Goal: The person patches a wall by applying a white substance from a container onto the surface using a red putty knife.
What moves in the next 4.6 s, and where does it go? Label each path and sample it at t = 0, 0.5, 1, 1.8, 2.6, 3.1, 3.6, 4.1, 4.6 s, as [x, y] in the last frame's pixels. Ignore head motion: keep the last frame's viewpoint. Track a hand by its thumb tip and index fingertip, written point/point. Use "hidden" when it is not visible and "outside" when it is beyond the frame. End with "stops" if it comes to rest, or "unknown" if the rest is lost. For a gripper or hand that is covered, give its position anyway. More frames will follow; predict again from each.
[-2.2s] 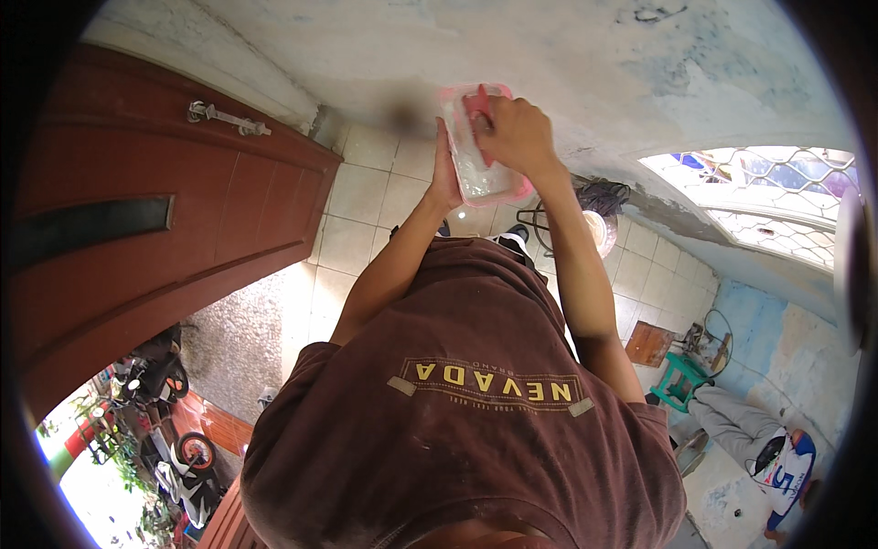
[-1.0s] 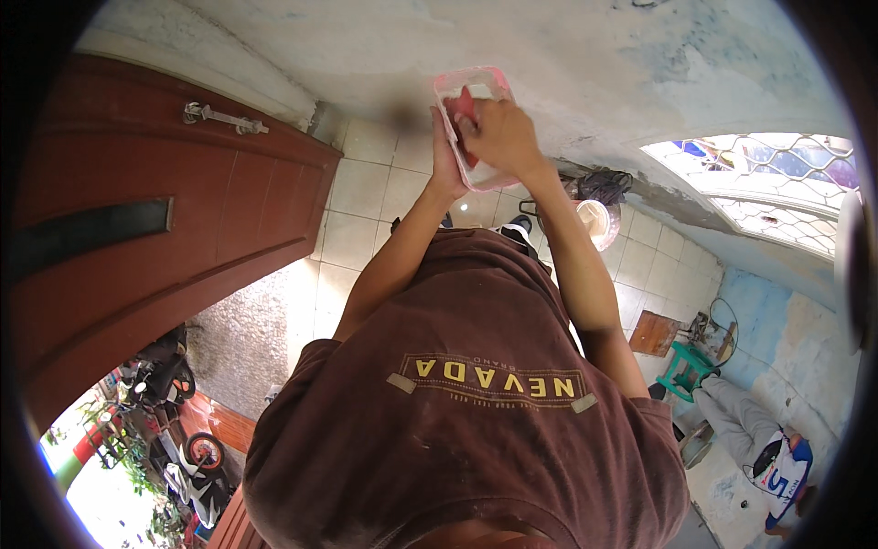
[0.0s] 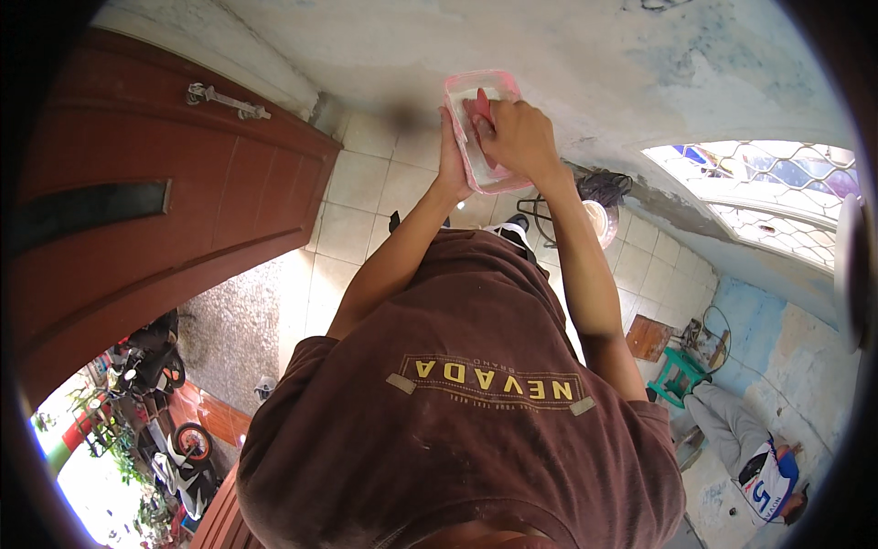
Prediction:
pink plastic container of white putty: [488, 130] [477, 133] [471, 137] [492, 125] [487, 114] [490, 86] [496, 79] [513, 95] [512, 117]
red putty knife: [481, 124] [504, 123] [495, 120] [500, 109] [524, 105] [499, 81] [507, 52] [502, 87] [512, 99]
left hand: [436, 109]/[492, 98] [427, 115]/[482, 102] [421, 117]/[474, 104] [438, 104]/[489, 93] [435, 102]/[479, 86] [438, 72]/[482, 59] [447, 54]/[497, 52] [467, 69]/[513, 67] [467, 85]/[511, 82]
right hand: [488, 123]/[499, 119] [501, 118]/[512, 118] [487, 125]/[499, 121] [500, 107]/[507, 106] [534, 110]/[538, 102] [511, 85]/[511, 66] [507, 59]/[505, 44] [510, 91]/[511, 69] [524, 103]/[522, 91]

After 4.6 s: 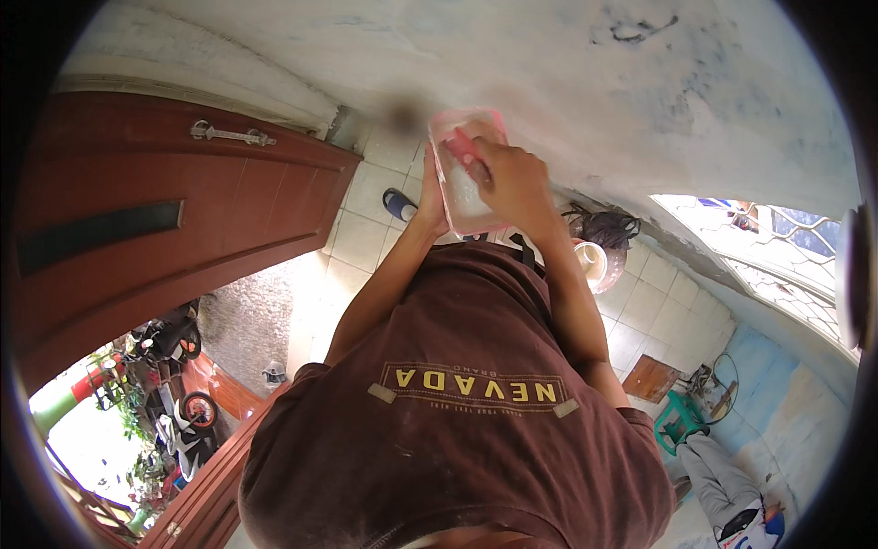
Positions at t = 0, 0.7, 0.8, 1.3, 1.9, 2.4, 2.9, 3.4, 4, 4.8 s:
pink plastic container of white putty: [475, 170] [474, 167] [470, 167] [468, 168] [450, 163] [443, 159] [436, 162] [430, 152] [442, 154] [444, 156]
red putty knife: [466, 155] [462, 157] [463, 165] [454, 164] [462, 150] [420, 154] [445, 146] [417, 155] [429, 151] [451, 135]
left hand: [426, 138]/[481, 130] [431, 144]/[483, 134] [428, 145]/[481, 135] [418, 145]/[472, 134] [403, 142]/[461, 131] [395, 142]/[452, 129] [394, 143]/[450, 129] [385, 141]/[435, 120] [394, 141]/[446, 121] [397, 140]/[453, 124]
right hand: [478, 161]/[479, 146] [473, 162]/[479, 152] [470, 168]/[476, 157] [454, 165]/[461, 153] [461, 160]/[468, 148] [427, 164]/[436, 155] [444, 157]/[452, 145] [423, 160]/[432, 148] [435, 153]/[446, 145] [452, 157]/[459, 139]

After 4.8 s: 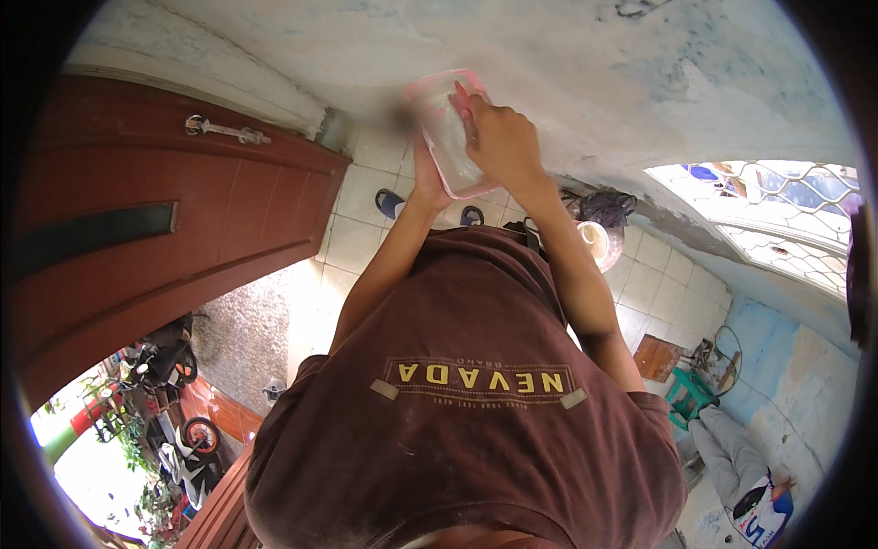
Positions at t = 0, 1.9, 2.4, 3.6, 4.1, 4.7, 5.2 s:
pink plastic container of white putty: [457, 133] [440, 141] [444, 140] [465, 136] [466, 133] [465, 125] [467, 124]
red putty knife: [465, 110] [431, 143] [436, 143] [471, 122] [458, 126] [495, 103] [483, 121]
left hand: [410, 118]/[464, 102] [407, 133]/[444, 112] [404, 130]/[438, 107] [414, 121]/[462, 103] [418, 120]/[466, 102] [414, 113]/[455, 94] [420, 115]/[462, 97]
right hand: [468, 131]/[473, 114] [436, 154]/[446, 141] [440, 145]/[451, 135] [471, 127]/[476, 120] [465, 129]/[467, 119] [497, 105]/[505, 105] [486, 124]/[486, 115]

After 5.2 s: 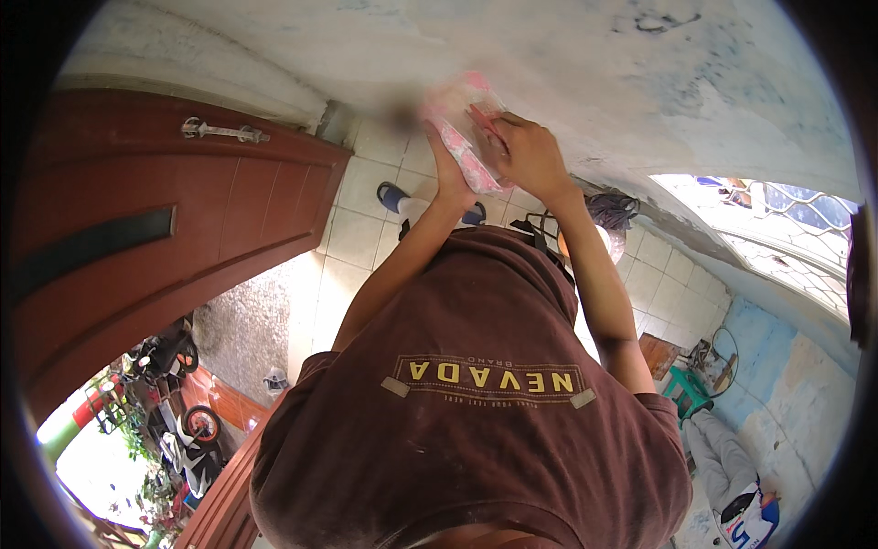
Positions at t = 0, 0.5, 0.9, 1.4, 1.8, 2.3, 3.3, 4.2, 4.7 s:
pink plastic container of white putty: [471, 132] [470, 136] [470, 140] [474, 142] [455, 145] [456, 142] [453, 140] [464, 131] [471, 130]
red putty knife: [487, 130] [472, 132] [471, 134] [451, 141] [452, 150] [467, 140] [460, 130] [485, 110] [515, 118]
left hand: [422, 123]/[466, 102] [415, 127]/[467, 105] [422, 125]/[476, 109] [424, 129]/[477, 113] [413, 134]/[469, 113] [409, 135]/[463, 112] [409, 125]/[465, 109] [414, 116]/[468, 95] [434, 103]/[485, 89]
right hand: [491, 133]/[490, 124] [483, 129]/[491, 124] [480, 138]/[489, 136] [467, 147]/[472, 141] [462, 150]/[471, 149] [468, 145]/[473, 136] [461, 146]/[465, 140] [483, 118]/[493, 118] [529, 114]/[527, 106]

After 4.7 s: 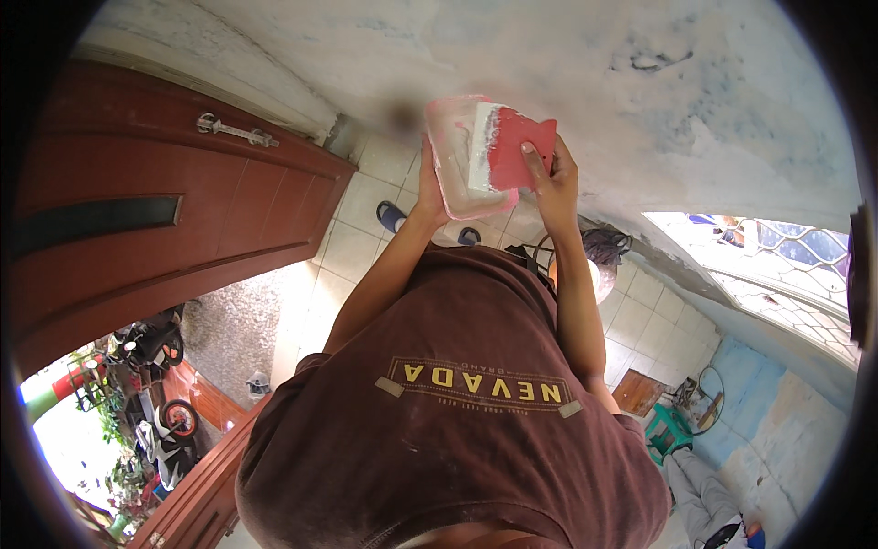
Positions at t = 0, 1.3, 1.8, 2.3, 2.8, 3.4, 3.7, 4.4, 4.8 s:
pink plastic container of white putty: [469, 156] [439, 155] [378, 138] [326, 145] [325, 147] [320, 144] [319, 141] [318, 134] [313, 134]
red putty knife: [512, 148] [520, 132] [488, 15] [394, 22] outside [546, 4] [344, 1] outside outside
left hand: [437, 128]/[486, 119] [404, 126]/[451, 129] [347, 110]/[394, 112] [298, 129]/[336, 124] [297, 134]/[328, 129] [293, 129]/[324, 124] [295, 128]/[328, 122] [294, 124]/[327, 120] [283, 122]/[316, 115]
right hand: [524, 145]/[525, 137] [534, 148]/[536, 130] [485, 29]/[504, 12] [386, 44]/[383, 11] outside [513, 10]/outside [356, 27]/outside [333, 7]/outside [499, 8]/outside

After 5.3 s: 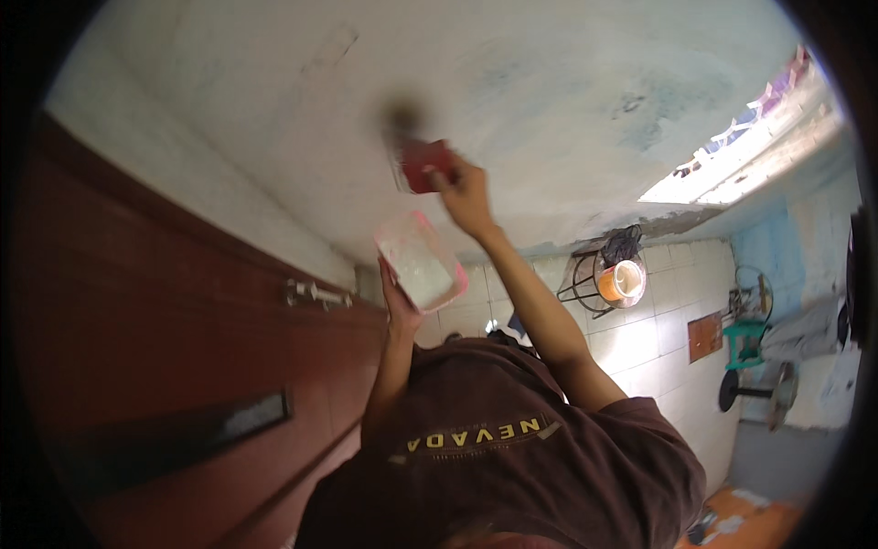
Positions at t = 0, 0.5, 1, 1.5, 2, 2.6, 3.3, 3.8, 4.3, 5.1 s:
pink plastic container of white putty: [421, 262] [445, 276] [463, 293] [471, 306] [449, 282] [462, 287] [461, 283] [460, 281] [460, 282] [480, 263]
red putty knife: [424, 165] [471, 252] [482, 236] [504, 209] [493, 268] [480, 250] [482, 253] [485, 253] [486, 250] [569, 242]
left hand: [380, 259]/[409, 241] [396, 261]/[437, 245] [418, 271]/[447, 261] [424, 279]/[454, 273] [408, 267]/[449, 253] [416, 270]/[441, 253] [417, 272]/[433, 258] [416, 271]/[436, 254] [416, 272]/[433, 257] [441, 249]/[460, 237]
right hand: [433, 170]/[430, 152] [481, 236]/[481, 230] [492, 222]/[497, 215] [519, 203]/[527, 201] [513, 276]/[512, 267] [496, 253]/[505, 248] [500, 256]/[507, 248] [505, 253]/[511, 246] [503, 254]/[509, 246] [588, 242]/[579, 235]

